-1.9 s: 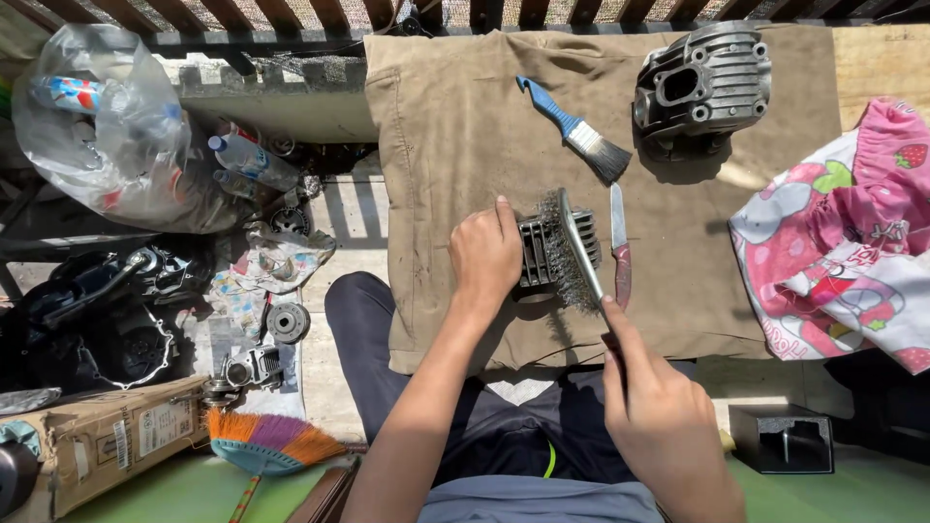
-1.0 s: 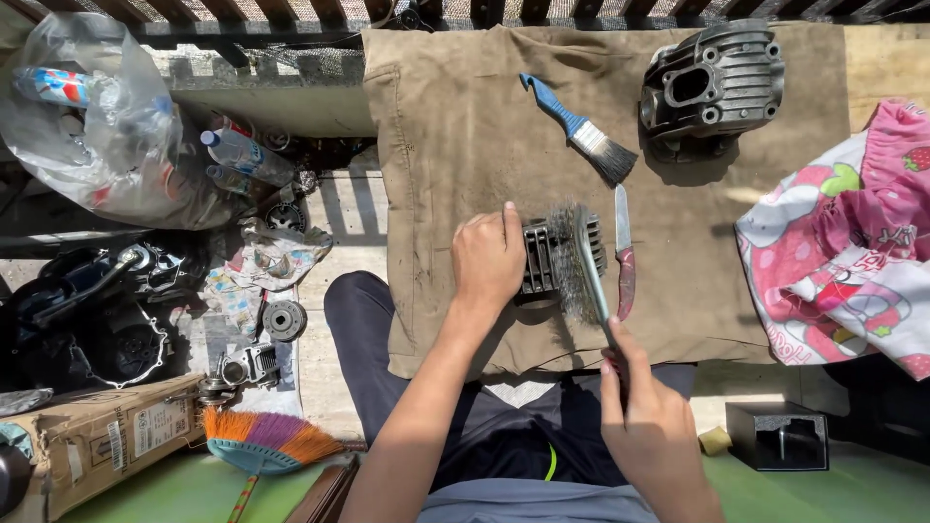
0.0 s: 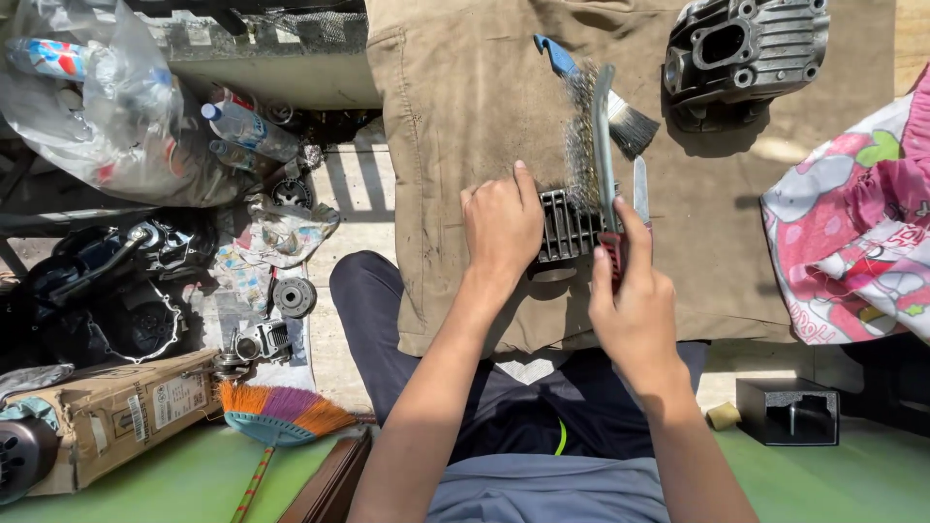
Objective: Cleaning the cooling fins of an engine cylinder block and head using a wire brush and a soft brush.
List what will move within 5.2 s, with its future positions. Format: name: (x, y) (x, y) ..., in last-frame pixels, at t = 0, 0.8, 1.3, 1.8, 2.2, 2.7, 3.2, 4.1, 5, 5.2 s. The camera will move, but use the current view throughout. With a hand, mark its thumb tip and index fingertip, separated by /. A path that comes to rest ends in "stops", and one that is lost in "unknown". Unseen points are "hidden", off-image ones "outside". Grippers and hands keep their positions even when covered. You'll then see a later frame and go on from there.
wire brush with red handle: (604, 182) (569, 166) (562, 160) (568, 160) (579, 163) (566, 165) (652, 175) (606, 169) (697, 178) (665, 234)
left hand: (522, 167)/(526, 204) (520, 162)/(525, 196) (483, 155)/(527, 163) (504, 177)/(516, 198) (503, 180)/(516, 203) (502, 180)/(511, 188) (502, 177)/(520, 191) (513, 169)/(522, 190) (509, 175)/(513, 208) (510, 172)/(515, 208)
right hand: (602, 253)/(615, 198) (577, 249)/(582, 203) (568, 248)/(575, 200) (574, 244)/(581, 193) (576, 254)/(593, 205) (571, 254)/(579, 202) (640, 255)/(664, 197) (608, 246)/(617, 202) (683, 261)/(715, 197) (694, 329)/(705, 271)

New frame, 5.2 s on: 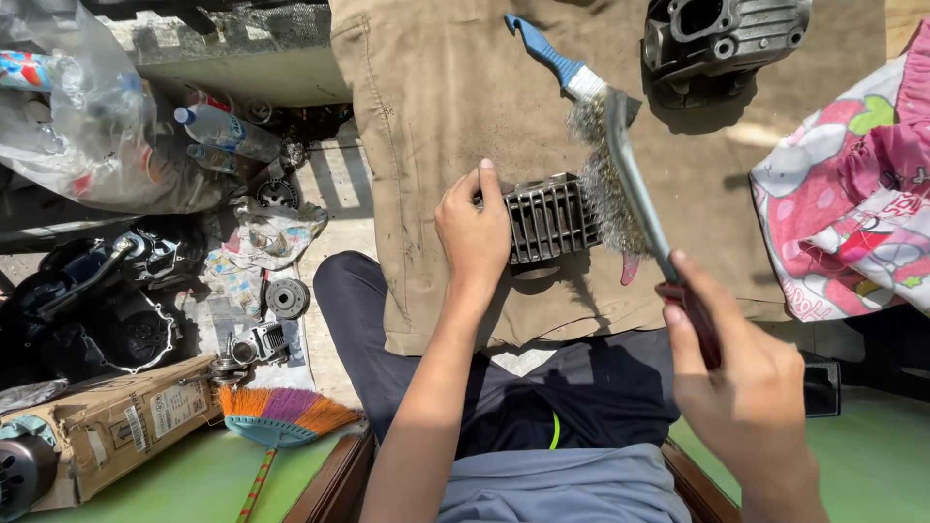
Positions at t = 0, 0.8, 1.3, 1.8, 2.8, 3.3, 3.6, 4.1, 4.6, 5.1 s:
finned metal engine cylinder block: (543, 222) (550, 225) (546, 208) (545, 192) (539, 180) (549, 181) (530, 200) (539, 202) stops
wire brush with red handle: (644, 221) (643, 182) (642, 219) (627, 207) (616, 194) (629, 224) (612, 254) (555, 182) (608, 266) (576, 133)
left hand: (485, 166)/(494, 201) (500, 168)/(506, 184) (502, 143)/(508, 168) (500, 125)/(507, 144) (484, 116)/(496, 153) (519, 136)/(498, 147) (504, 134)/(497, 174) (493, 134)/(499, 184) stops
right hand: (678, 316)/(686, 257) (683, 292)/(689, 228) (647, 304)/(668, 263) (623, 293)/(639, 254) (650, 267)/(648, 216) (644, 312)/(663, 257) (632, 336)/(645, 287) (563, 249)/(582, 222) (607, 330)/(625, 331) (576, 199)/(600, 203)

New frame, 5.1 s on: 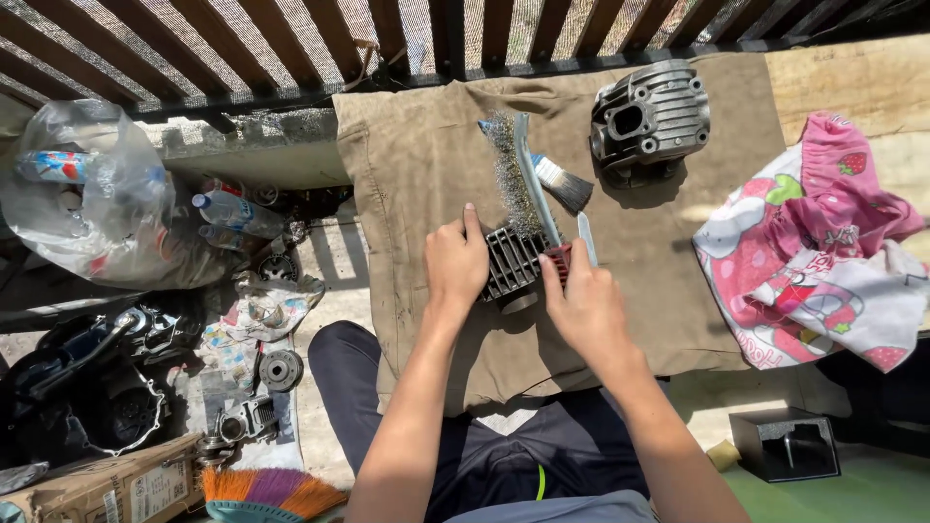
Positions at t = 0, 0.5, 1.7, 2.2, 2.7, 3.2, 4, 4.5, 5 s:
finned metal engine cylinder block: (514, 263) (499, 277) (508, 279) (503, 276) (501, 273) (509, 278) (510, 277) stops
wire brush with red handle: (539, 206) (570, 316) (539, 222) (571, 307) (556, 260) (540, 221) (550, 227) (577, 304) (553, 234)
left hand: (471, 208)/(480, 247) (463, 222)/(463, 264) (473, 221)/(474, 268) (474, 216)/(475, 263) (474, 213)/(478, 256) (486, 216)/(484, 258) (487, 210)/(489, 244) (481, 211)/(477, 232) (478, 208)/(483, 246)
right hand: (542, 262)/(565, 265) (586, 384)/(591, 381) (541, 273)/(556, 281) (570, 362)/(586, 364) (560, 310)/(580, 300) (543, 275)/(566, 279) (547, 279)/(570, 281) (574, 363)/(582, 355) (546, 286)/(568, 290)

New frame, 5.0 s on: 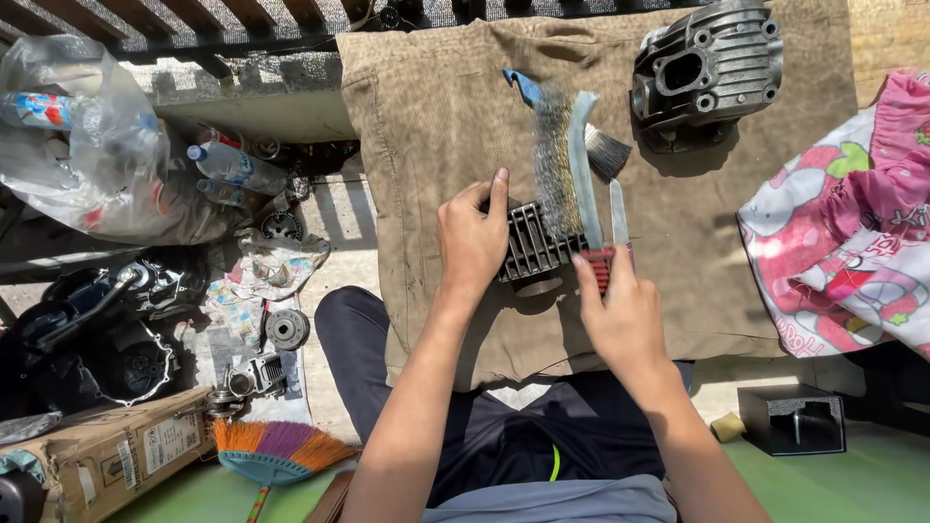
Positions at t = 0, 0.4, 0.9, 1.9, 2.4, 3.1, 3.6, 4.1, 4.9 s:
finned metal engine cylinder block: (532, 244) (532, 245) (532, 240) (535, 241) (532, 241) (534, 252) (515, 257) (391, 325) (395, 330)
wire brush with red handle: (584, 203) (599, 241) (610, 281) (639, 308) (596, 233) (716, 270) (688, 301) (694, 294) (706, 279)
paintbrush with blue handle: (593, 139) (593, 139) (593, 139) (593, 139) (593, 139) (593, 139) (593, 139) (550, 114) (480, 120)
left hand: (504, 173)/(506, 215) (508, 175)/(510, 217) (498, 170)/(507, 207) (493, 185)/(496, 211) (495, 182)/(493, 194) (558, 247)/(516, 243) (526, 258)/(495, 247) (335, 365)/(342, 323) (333, 372)/(346, 334)
right hand: (573, 261)/(596, 266) (587, 292)/(611, 294) (600, 342)/(612, 333) (608, 364)/(616, 366) (565, 242)/(586, 261) (707, 303)/(734, 297) (672, 309)/(715, 291) (545, 132)/(562, 113) (489, 131)/(474, 93)

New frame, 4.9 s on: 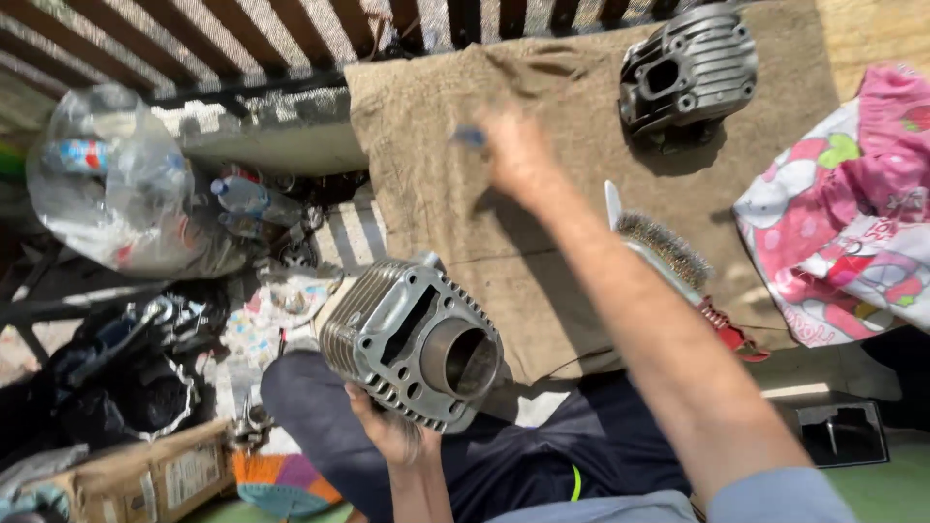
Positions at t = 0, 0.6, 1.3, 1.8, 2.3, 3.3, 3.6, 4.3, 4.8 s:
finned metal engine cylinder block: (411, 346) (415, 351) (463, 362) (411, 267) (439, 272) (416, 283) (421, 285) (416, 290) (396, 285)
paintbrush with blue handle: (480, 139) (597, 181) (638, 277) (593, 288) (669, 275) (549, 191) (555, 280) (532, 234) (598, 274)
left hand: (354, 389)/(365, 351) (352, 411)/(366, 371) (338, 297)/(362, 251) (353, 293)/(373, 253) (425, 278)/(426, 274) (377, 304)/(404, 296) (348, 298)/(364, 254) (352, 317)/(371, 270) (344, 321)/(357, 275)
right hand: (493, 148)/(476, 114) (565, 166)/(560, 165) (616, 272)/(608, 255) (572, 278)/(562, 268) (622, 254)/(615, 246) (514, 188)/(502, 181) (523, 299)/(500, 287) (495, 240)/(481, 213) (562, 271)/(553, 244)

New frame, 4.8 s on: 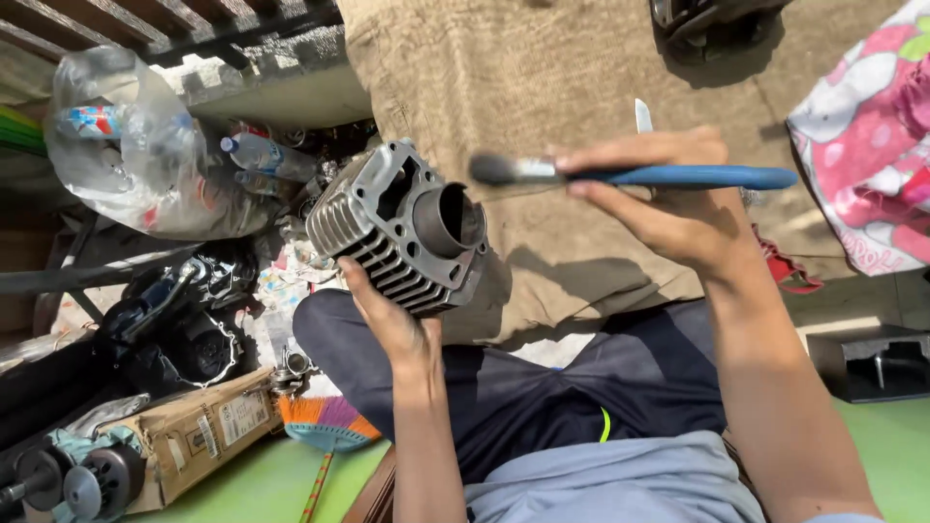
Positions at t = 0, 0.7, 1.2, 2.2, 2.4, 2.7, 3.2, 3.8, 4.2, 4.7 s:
finned metal engine cylinder block: (398, 230) (394, 240) (445, 237) (359, 324) (346, 338) (318, 354) (308, 370) (347, 383) (480, 246) (502, 217)
paintbrush with blue handle: (603, 174) (549, 178) (562, 204) (621, 181) (496, 190) (478, 85) (414, 84) (562, 255) (674, 121) (611, 143)
left hand: (345, 267)/(358, 220) (344, 279)/(375, 269) (445, 258)/(415, 247) (323, 362)/(335, 337) (295, 389)/(298, 327) (272, 414)/(255, 348) (254, 449)/(239, 383) (296, 452)/(291, 386) (476, 265)/(441, 243) (505, 210)/(474, 210)
right hand: (572, 200)/(561, 167) (523, 180)/(520, 168) (523, 235)/(498, 213) (628, 163)/(628, 162) (524, 199)/(489, 203) (482, 210)/(464, 214) (439, 116)/(398, 124) (570, 253)/(563, 246) (659, 126)/(661, 77) (593, 143)/(581, 125)

